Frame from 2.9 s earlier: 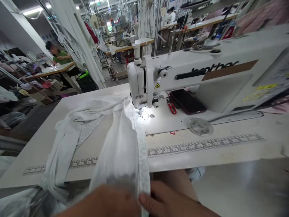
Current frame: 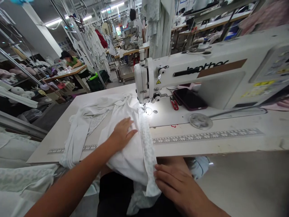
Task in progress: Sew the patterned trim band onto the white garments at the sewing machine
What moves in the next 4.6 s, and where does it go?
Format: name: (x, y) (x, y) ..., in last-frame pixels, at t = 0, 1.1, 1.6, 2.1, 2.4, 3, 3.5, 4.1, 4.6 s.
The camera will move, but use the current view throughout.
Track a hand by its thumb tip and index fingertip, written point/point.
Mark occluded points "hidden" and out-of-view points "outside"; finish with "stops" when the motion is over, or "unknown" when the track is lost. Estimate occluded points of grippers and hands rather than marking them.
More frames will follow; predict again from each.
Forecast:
white garment with patterned trim: (115, 136) (118, 130) (117, 130) (117, 126) (117, 124) (116, 127) (115, 125) stops
left hand: (134, 131)/(133, 123) (146, 121)/(147, 115) (148, 124)/(149, 121) (145, 118)/(148, 119) (147, 121)/(150, 118) (152, 140)/(153, 132) (151, 136)/(154, 129) (154, 150)/(151, 131) (154, 149)/(153, 132)
right hand: (166, 191)/(154, 183) (169, 181)/(160, 182) unknown

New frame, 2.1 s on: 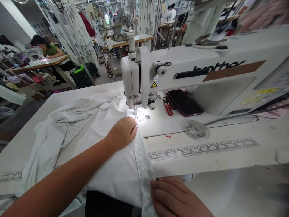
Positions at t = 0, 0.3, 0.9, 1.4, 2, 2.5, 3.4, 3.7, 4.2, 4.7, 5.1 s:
white garment with patterned trim: (99, 139) (99, 138) (97, 143) (96, 139) (96, 137) (94, 138) (97, 131) (101, 129) (101, 131) (93, 139) (86, 152)
left hand: (135, 127)/(138, 127) (137, 132)/(141, 127) (144, 157)/(145, 144) (142, 151)/(145, 141) (146, 168)/(142, 143) (145, 168)/(145, 145) (136, 135)/(136, 129) (131, 121)/(133, 117) (129, 112)/(128, 113) (129, 185)/(137, 179) (132, 214)/(139, 215)

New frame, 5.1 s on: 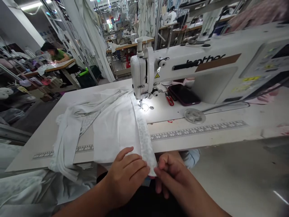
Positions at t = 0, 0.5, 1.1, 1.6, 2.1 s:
white garment with patterned trim: (106, 130) (109, 127) (110, 125) (110, 124) (108, 115)
left hand: (144, 171)/(150, 171) (151, 162)/(152, 158) (130, 130)/(130, 122) (149, 131)/(147, 119) (143, 116)/(139, 114)
right hand: (157, 166)/(160, 172) (175, 181)/(158, 173) (167, 176)/(154, 173) (169, 164)/(156, 163) (158, 142)/(152, 141)

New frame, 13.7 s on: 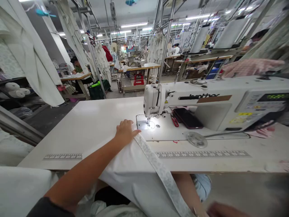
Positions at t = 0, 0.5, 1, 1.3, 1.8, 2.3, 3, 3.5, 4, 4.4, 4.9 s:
white garment with patterned trim: (140, 175) (135, 163) (132, 158) (133, 156) (137, 160) (136, 159) (139, 155) (139, 154) (140, 153) (139, 153) (136, 152)
left hand: (139, 131)/(135, 128) (145, 139)/(142, 131) (144, 133)/(144, 136) (147, 128)/(146, 131) (147, 129)/(146, 130) (145, 132)/(148, 132) (146, 129)/(149, 130) (145, 129)/(148, 132) (146, 128)/(149, 130) (145, 129)/(149, 129) (146, 125)/(148, 124)

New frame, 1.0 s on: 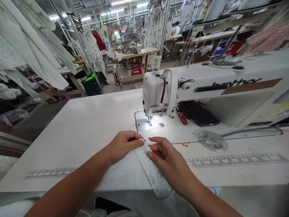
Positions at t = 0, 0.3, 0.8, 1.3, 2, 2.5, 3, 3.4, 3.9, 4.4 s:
white garment with patterned trim: (131, 178) (133, 173) (138, 171) (137, 171) (140, 165) (140, 165) (141, 164) (140, 164) (136, 162) (135, 167)
left hand: (145, 142)/(144, 143) (148, 132)/(147, 135) (148, 130)/(147, 131) (146, 135)/(150, 134) (147, 130)/(151, 131) (145, 131)/(149, 134) (147, 129)/(151, 131) (146, 131)/(151, 130) (146, 125)/(149, 123) (142, 132)/(146, 128)
right hand: (148, 150)/(148, 140) (153, 144)/(152, 136) (154, 143)/(152, 139) (155, 151)/(154, 140) (154, 145)/(154, 137) (155, 145)/(153, 137) (154, 146)/(153, 137) (154, 147)/(153, 137) (159, 141)/(152, 134) (184, 162)/(170, 154)

